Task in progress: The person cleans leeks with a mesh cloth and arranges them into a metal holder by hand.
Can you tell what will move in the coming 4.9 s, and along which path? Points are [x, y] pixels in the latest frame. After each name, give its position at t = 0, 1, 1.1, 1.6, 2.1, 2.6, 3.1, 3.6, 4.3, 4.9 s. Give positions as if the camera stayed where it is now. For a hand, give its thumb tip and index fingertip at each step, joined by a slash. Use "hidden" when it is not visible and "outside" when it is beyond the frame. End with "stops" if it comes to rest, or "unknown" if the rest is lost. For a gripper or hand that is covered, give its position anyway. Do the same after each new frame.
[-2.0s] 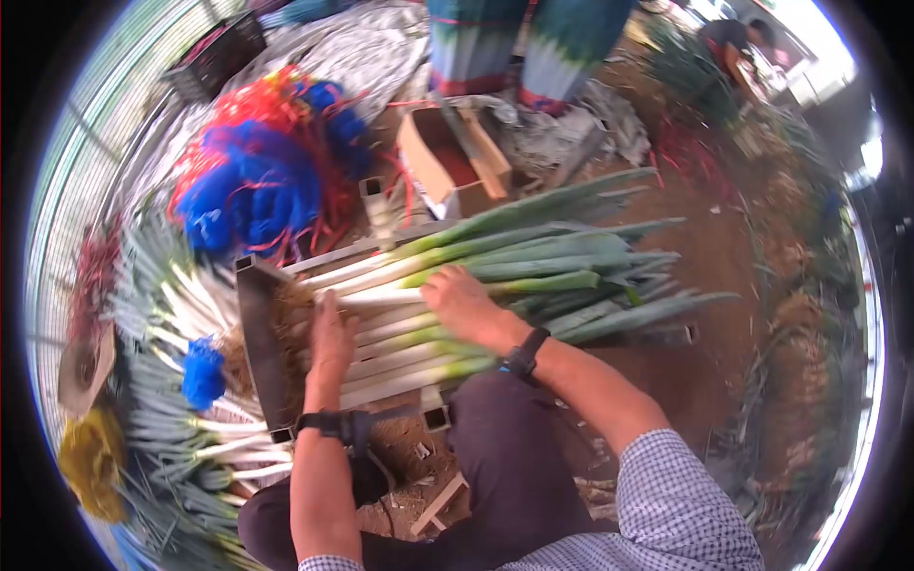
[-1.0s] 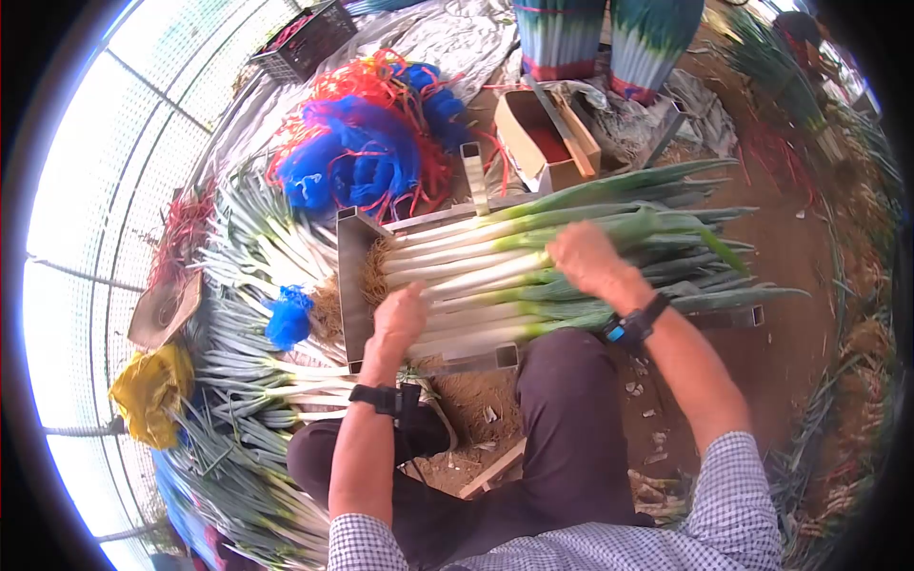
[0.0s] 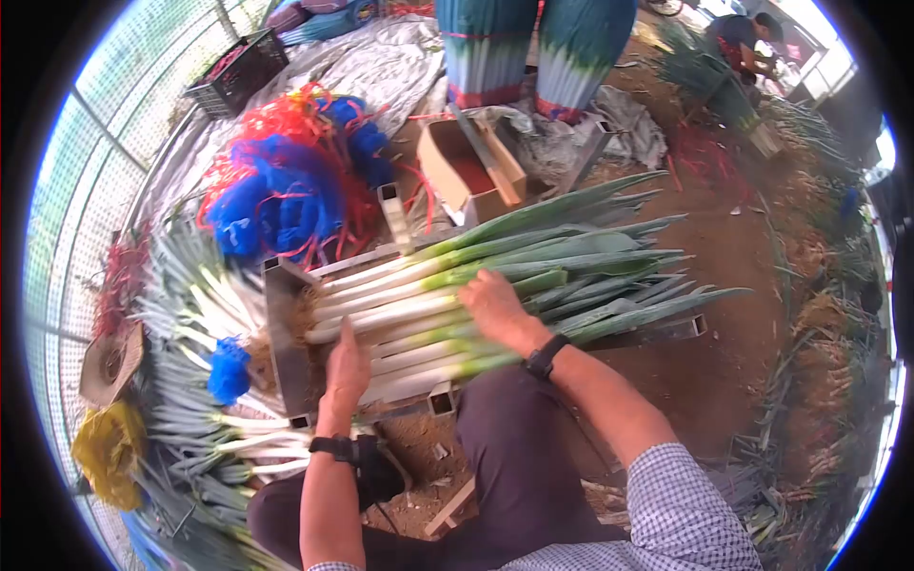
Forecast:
thick leek with broad green leaves: hidden [257, 450] [257, 450] [257, 450] [257, 450] [257, 450] [250, 455] [247, 514] outside [225, 511]
left hand: [368, 346]/[350, 322] outside/[396, 567] outside/[401, 570] [332, 545]/[335, 543] [314, 524]/[320, 526] [278, 450]/[281, 448] [276, 446]/[280, 453] [282, 553]/[290, 554] outside outside
right hand: [473, 304]/[471, 305] [288, 313]/[287, 301] [294, 305]/[303, 300] [329, 288]/[332, 280] [307, 342]/[314, 335] [321, 334]/[324, 328] [313, 364]/[304, 358] [270, 401]/[270, 393] outside [124, 529]/[150, 530]

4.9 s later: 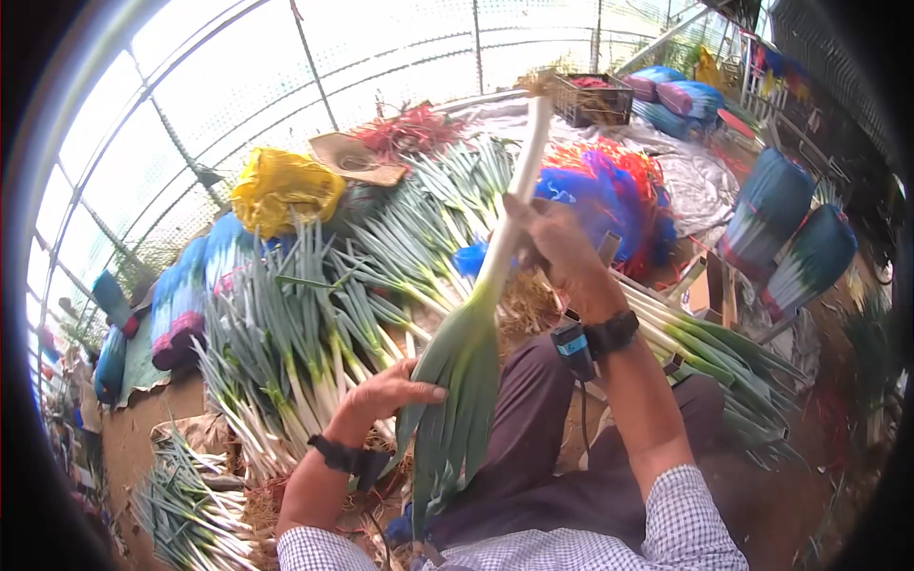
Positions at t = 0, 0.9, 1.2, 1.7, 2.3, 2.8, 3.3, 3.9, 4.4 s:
thick leek with broad green leaves: [483, 297] [412, 389] [421, 387] [477, 346] [496, 358] [509, 358] [526, 363] [523, 352] [526, 366]
small blue mesh cloth: [476, 260] [476, 260] [471, 273] [546, 274] [467, 342] [555, 351] [571, 348] [479, 414] [483, 411]
left hand: [442, 393]/[456, 378] [393, 410]/[404, 408] [398, 396]/[408, 398] [439, 395]/[450, 387] [470, 403]/[480, 393] [536, 459]/[504, 425] [509, 409]/[500, 394] [492, 403]/[509, 388] [488, 413]/[498, 405]
right hand: [508, 197]/[507, 226] [482, 259]/[489, 229] [485, 276]/[484, 269] [557, 286]/[552, 279] [507, 361]/[504, 359] [553, 361]/[548, 348] [550, 376]/[553, 353] [526, 416]/[518, 414] [524, 428]/[521, 427]

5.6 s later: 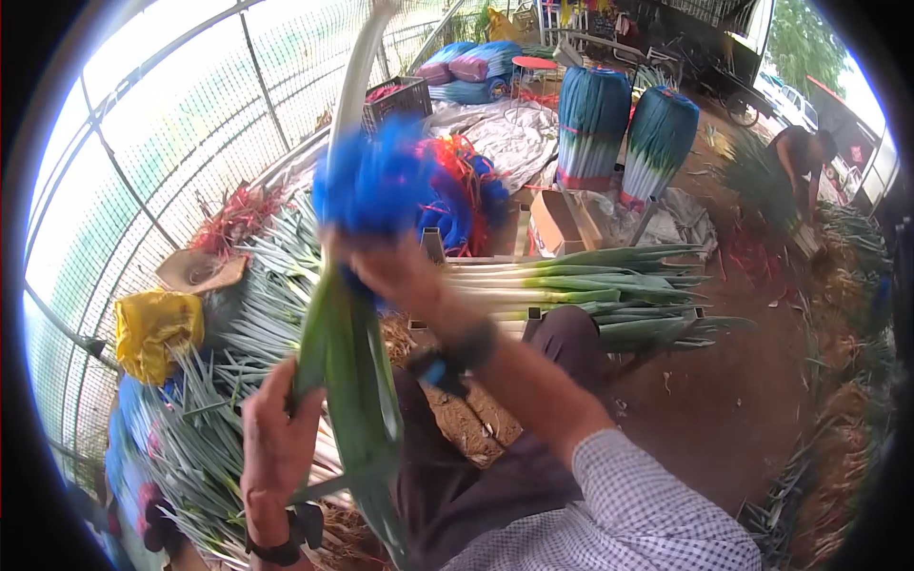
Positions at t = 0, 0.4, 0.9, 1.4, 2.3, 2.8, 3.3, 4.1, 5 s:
thick leek with broad green leaves: [340, 271] outside [479, 350] [474, 412] [486, 398] [489, 402] [495, 401] [490, 406] [486, 407]
small blue mesh cloth: [374, 186] [387, 312] [407, 421] [433, 346] [527, 311] [488, 397] [562, 307] [539, 300] [565, 289]
left hand: [319, 395]/[308, 361] [321, 448]/[297, 404] [401, 458]/[386, 421] [441, 461]/[414, 425] [489, 367]/[489, 376] [490, 362]/[492, 371] [517, 351]/[518, 347] [506, 336]/[513, 338] [517, 345]/[522, 340]
right hand: [324, 230]/[324, 212] outside [442, 402]/[444, 394] [479, 335]/[457, 328] [564, 331]/[543, 321] [508, 440]/[491, 436] [600, 295]/[598, 285] [542, 343]/[535, 340] [592, 300]/[572, 283]

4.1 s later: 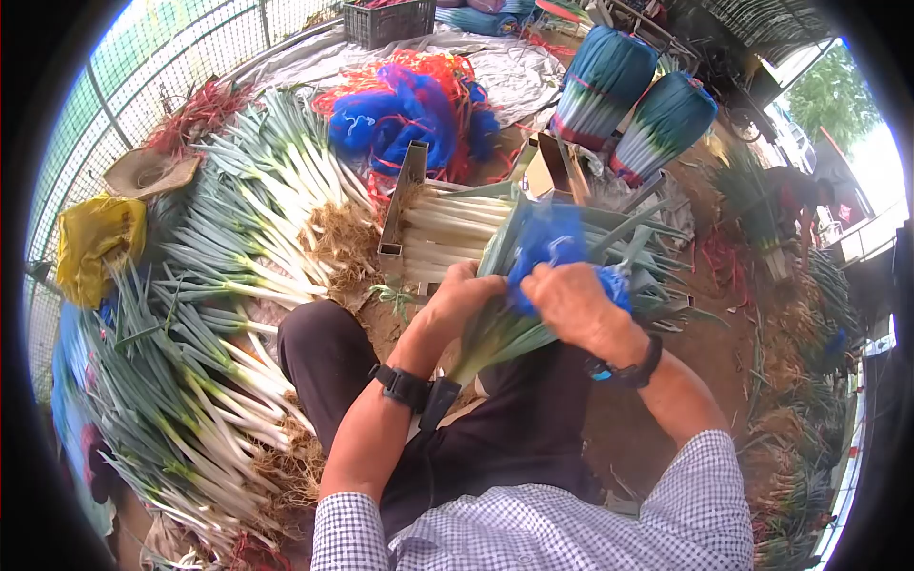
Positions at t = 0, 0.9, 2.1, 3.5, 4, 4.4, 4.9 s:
thick leek with broad green leaves: [471, 363] [467, 363] [474, 377] [482, 379] [467, 396] [452, 381] [446, 349]
small blue mesh cloth: [550, 250] [596, 246] [494, 331] [492, 353] [628, 185] [637, 196] [756, 228]
left hand: [503, 283]/[508, 286] [517, 297]/[517, 291] [498, 296]/[504, 282] [501, 305]/[502, 296] [463, 442]/[475, 415] [448, 423]/[452, 376] [409, 379]/[417, 341]
right hand: [544, 300]/[536, 295] [619, 267]/[604, 242] [510, 371]/[499, 364] [497, 424]/[484, 419] [651, 228]/[639, 205] [634, 231]/[628, 216] [761, 259]/[767, 244]

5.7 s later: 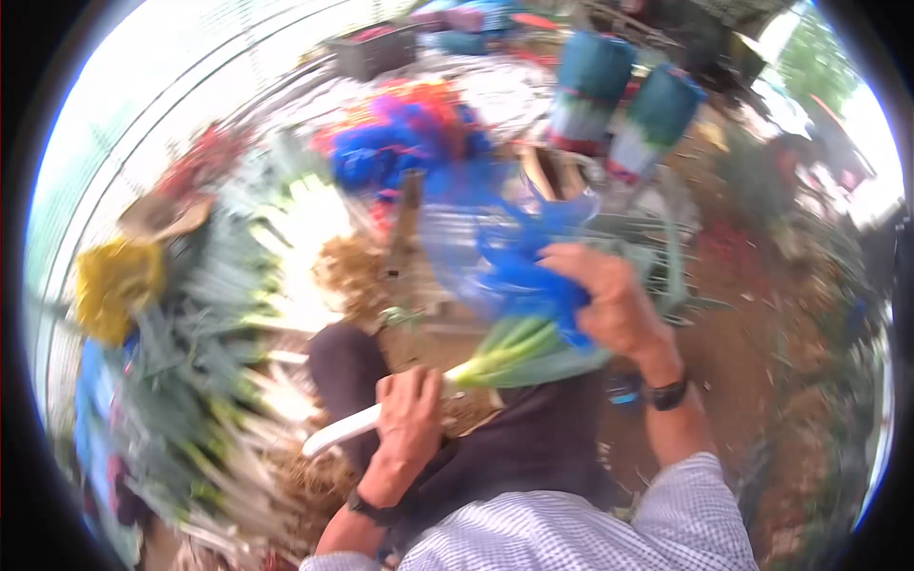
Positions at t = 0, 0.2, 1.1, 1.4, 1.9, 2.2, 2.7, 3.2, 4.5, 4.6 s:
thick leek with broad green leaves: [468, 375] [482, 376] [594, 262] [747, 156] [571, 236] [561, 238] [524, 226] [534, 224] [521, 210] [524, 215]
small blue mesh cloth: [521, 264] [560, 185] [252, 455] stops
left hand: [438, 399]/[440, 372] [440, 411]/[438, 382] [365, 342]/[363, 311] [465, 166]/[464, 139] [455, 290]/[467, 268] [483, 275]/[486, 266] [473, 218]/[466, 198] [470, 216]/[463, 208] [451, 195]/[442, 188] [393, 195]/[381, 187]
right hand: [600, 282]/[567, 250] [569, 202]/[553, 185] [633, 268]/[616, 241] [747, 166]/[746, 135] [589, 238]/[582, 227] [579, 239]/[573, 228] [539, 214]/[536, 210] [554, 217]/[554, 212] [538, 218]/[538, 203] [539, 214]/[538, 196]

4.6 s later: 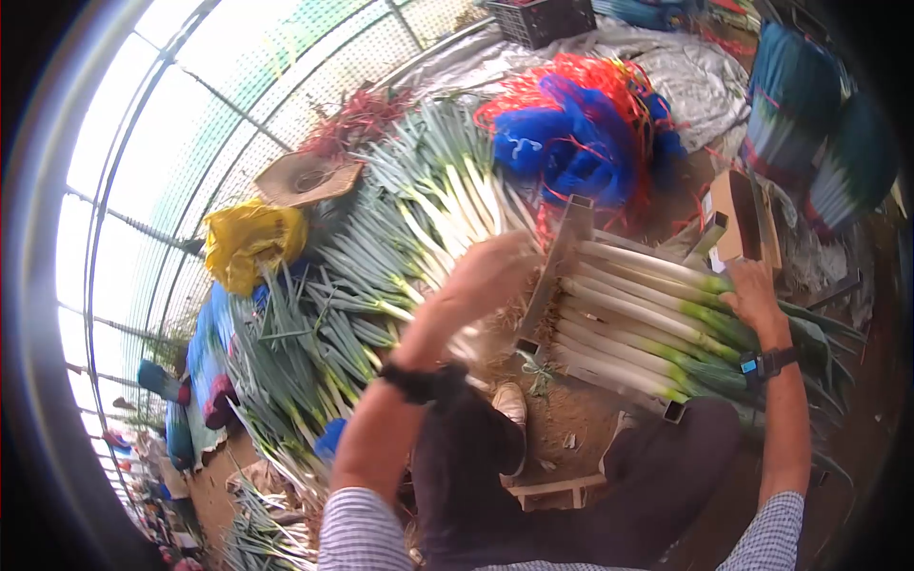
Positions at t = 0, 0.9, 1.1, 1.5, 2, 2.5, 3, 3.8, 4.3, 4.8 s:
thick leek with broad green leaves: [710, 283] [648, 297] stops
small blue mesh cloth: [331, 440] [331, 440] [331, 440] [362, 472] outside [430, 558] stops
slender leek with green leaves: hidden hidden hidden hidden hidden hidden [354, 395] [346, 395] [358, 370] [358, 368]
left hand: [538, 265]/[528, 239] [414, 464]/[408, 457] [387, 445]/[359, 440] [363, 495]/[361, 494] outside [432, 495]/[433, 490] [423, 428]/[413, 434] [377, 458]/[369, 455] [406, 423]/[394, 418] [407, 417]/[410, 420]
right hand: [726, 295]/[732, 271] [504, 394]/[497, 377] [515, 385]/[506, 369] [532, 377]/[525, 363] [523, 379]/[522, 365] [531, 371]/[525, 359] [539, 365]/[530, 348] [529, 391]/[521, 375] [533, 389]/[526, 368] [534, 391]/[531, 371]

